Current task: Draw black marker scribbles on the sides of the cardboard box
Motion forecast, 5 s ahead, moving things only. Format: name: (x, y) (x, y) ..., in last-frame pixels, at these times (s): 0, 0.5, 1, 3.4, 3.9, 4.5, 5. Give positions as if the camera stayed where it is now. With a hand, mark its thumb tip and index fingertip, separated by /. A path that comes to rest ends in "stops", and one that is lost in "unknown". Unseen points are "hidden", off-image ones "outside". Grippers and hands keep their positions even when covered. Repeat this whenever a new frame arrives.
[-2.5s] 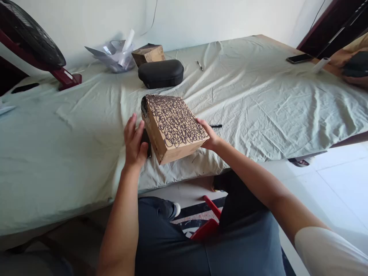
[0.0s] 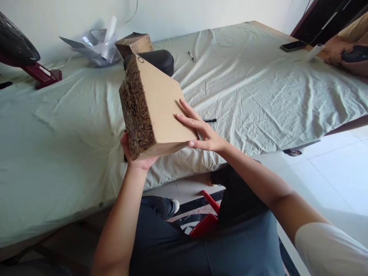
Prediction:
cardboard box with black scribbles: (154, 109) (156, 108) (171, 121) (160, 119) (147, 120) (129, 114) (133, 109)
black marker: (210, 120) (210, 120) (210, 120) (210, 120) (196, 122) (196, 119) (203, 124)
left hand: (128, 127)/(154, 118) (137, 133)/(154, 123) (162, 148)/(142, 119) (157, 152)/(137, 118) (146, 142)/(126, 116) (149, 137)/(99, 113) (156, 134)/(100, 112)
right hand: (187, 150)/(172, 116) (191, 130)/(188, 93) (190, 135)/(179, 110) (187, 142)/(176, 107) (196, 125)/(194, 122) (193, 120)/(193, 120) (206, 127)/(198, 108)

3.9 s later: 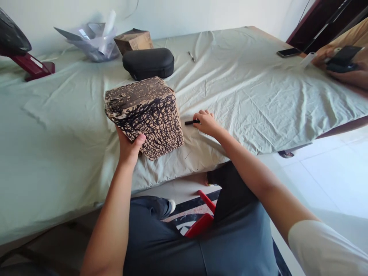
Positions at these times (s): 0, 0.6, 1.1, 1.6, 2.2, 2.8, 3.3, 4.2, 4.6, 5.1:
cardboard box with black scribbles: (147, 117) (129, 110) (134, 105) (144, 107) (157, 120) (157, 121) stops
black marker: (195, 122) (196, 119) (203, 124) (212, 128) (215, 143) (210, 146) (214, 144) (215, 135) (213, 139) (215, 138)
left hand: (145, 140)/(125, 113) (149, 135)/(97, 108) (156, 132)/(98, 107) (172, 134)/(119, 109) (183, 141)/(151, 120) (185, 141)/(159, 121) (185, 141)/(161, 121) (183, 143)/(165, 123) stops
right hand: (195, 124)/(193, 121) (192, 120)/(193, 119) (205, 127)/(198, 107) (196, 127)/(189, 121) (195, 127)/(193, 130) (191, 132)/(186, 134) (191, 133)/(187, 135) (193, 132)/(192, 135) (191, 130)/(189, 134) (193, 133)/(192, 136)

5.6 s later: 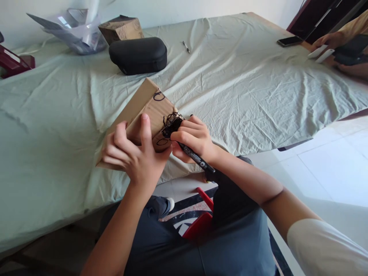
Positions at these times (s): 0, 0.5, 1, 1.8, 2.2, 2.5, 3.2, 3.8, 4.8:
cardboard box with black scribbles: (144, 120) (141, 119) (140, 115) (133, 110) (130, 107) (131, 106) stops
black marker: (194, 156) (196, 154) (207, 142) (198, 118) (204, 133) (206, 132) (197, 121) (192, 110) (208, 116)
left hand: (178, 141)/(144, 116) (177, 140)/(138, 115) (166, 139)/(122, 110) unknown
right hand: (173, 143)/(172, 144) (174, 141)/(176, 144) (188, 128)/(186, 135) (194, 112)/(190, 109) (201, 132)/(198, 125) (204, 131)/(201, 127) (198, 125)/(196, 116) (190, 110)/(188, 112) (193, 108)/(198, 114)

